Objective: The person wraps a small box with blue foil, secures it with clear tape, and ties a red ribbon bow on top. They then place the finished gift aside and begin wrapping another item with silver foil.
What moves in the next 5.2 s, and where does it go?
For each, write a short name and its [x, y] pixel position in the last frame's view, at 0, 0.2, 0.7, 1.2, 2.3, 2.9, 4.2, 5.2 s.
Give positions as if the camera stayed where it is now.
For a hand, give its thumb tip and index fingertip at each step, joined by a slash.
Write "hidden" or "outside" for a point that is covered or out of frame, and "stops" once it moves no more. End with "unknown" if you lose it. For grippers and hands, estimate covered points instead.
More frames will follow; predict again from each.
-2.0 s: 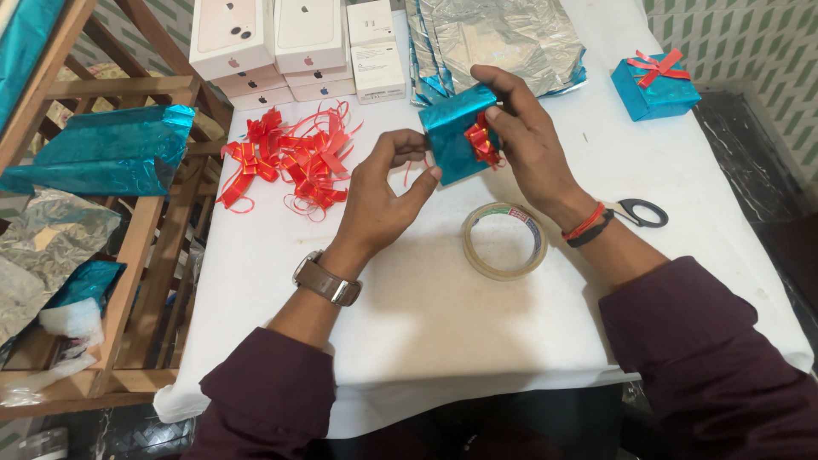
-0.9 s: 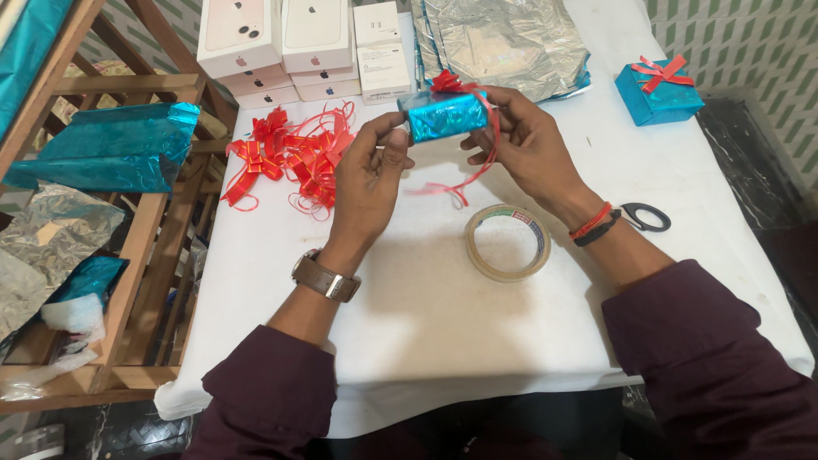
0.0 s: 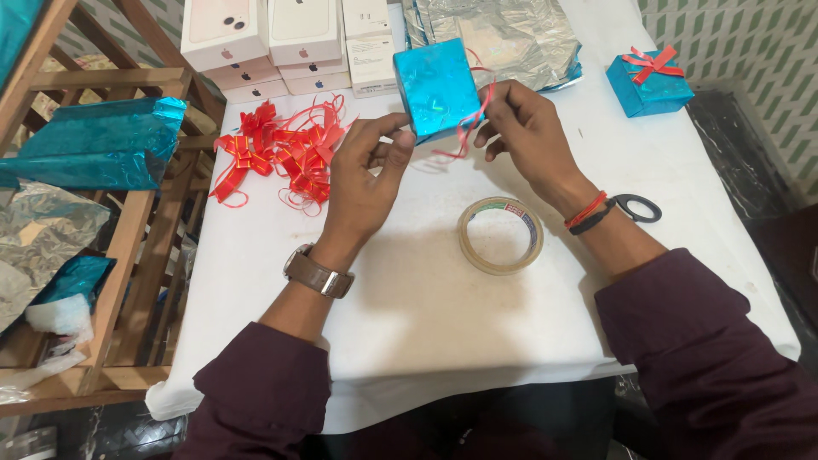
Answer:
blue foil-wrapped box with red bow and long ribbon tails: [436, 88] [437, 92] [440, 95] [441, 103] [440, 119] [439, 120] [707, 16] [737, 14]
left hand: [411, 136]/[409, 120] [411, 137]/[406, 115] [410, 136]/[404, 111] [409, 134]/[404, 111] [415, 148]/[389, 86] [423, 158]/[398, 91] [432, 169]/[403, 110] [437, 178]/[415, 125]
right hand: [490, 98]/[478, 108] [500, 88]/[482, 111] [477, 115]/[474, 102] [482, 115]/[480, 108] [481, 116]/[479, 101] [475, 122]/[475, 103] [696, 48]/outside [756, 16]/outside

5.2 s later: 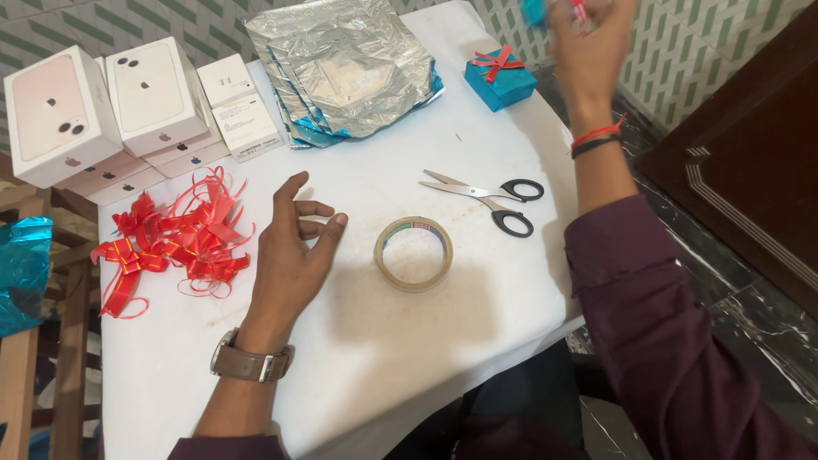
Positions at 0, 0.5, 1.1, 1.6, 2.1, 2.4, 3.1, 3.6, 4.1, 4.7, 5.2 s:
blue foil-wrapped box with red bow and long ribbon tails: [542, 10] [506, 57] [506, 63] stops
roll of clear tape: [413, 253] [413, 253] [413, 253] [413, 253] [413, 253] [413, 253] [413, 253] [413, 253] [413, 253] [406, 255] [468, 144]
silver foil sheet with blue backing: [350, 74] [350, 74] [350, 74] [343, 81] [339, 78] [342, 87] [329, 2] [331, 117] [316, 166] [292, 172] [335, 181]
left hand: [342, 220]/[304, 177] [346, 221]/[313, 181] [339, 223]/[323, 204] [340, 222]/[325, 205] [339, 220]/[323, 201] [355, 200]/[335, 167] [381, 155]/[362, 134] [272, 141]/[299, 145] [277, 187]/[247, 160] [251, 191]/[223, 149] [287, 215]/[286, 165]
right hand: [555, 9]/outside [501, 72]/[557, 16] [387, 165]/[384, 145] [381, 154]/[373, 121] [374, 156]/[363, 114] [376, 161]/[365, 128] [407, 79]/[416, 13] [372, 199]/[348, 192] [419, 149]/[397, 142] [425, 228]/[422, 212] [496, 134]/[503, 135]

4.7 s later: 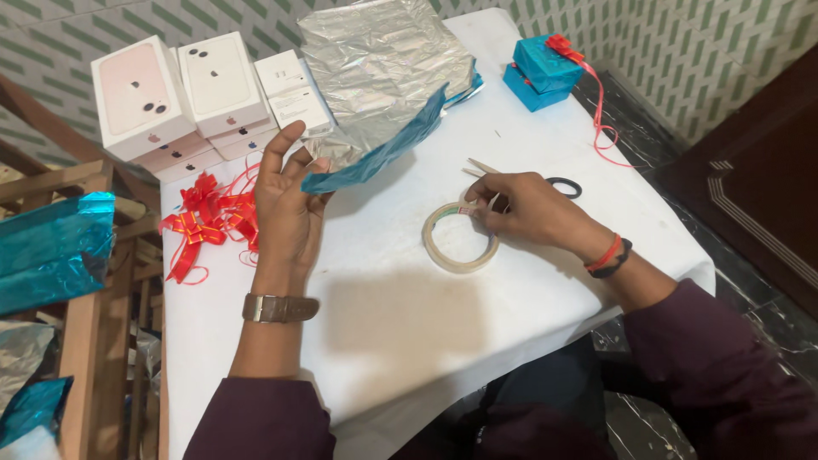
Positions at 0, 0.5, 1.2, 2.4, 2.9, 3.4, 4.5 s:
roll of clear tape: [460, 236] [519, 138] [532, 142] stops
silver foil sheet with blue backing: [376, 146] [413, 157] [438, 220] [438, 227] [422, 222] [426, 216] [425, 225]
left hand: [327, 164]/[302, 126] [355, 190]/[357, 145] [393, 231]/[390, 181] [409, 234]/[380, 189] [408, 235]/[373, 187] [395, 208]/[357, 177] [403, 227]/[380, 189]
right hand: [478, 213]/[473, 199] [545, 130]/[551, 131] [439, 165]/[436, 150] [400, 148]/[399, 134] [410, 242]/[402, 187] [416, 264]/[402, 204] [442, 345]/[421, 332]

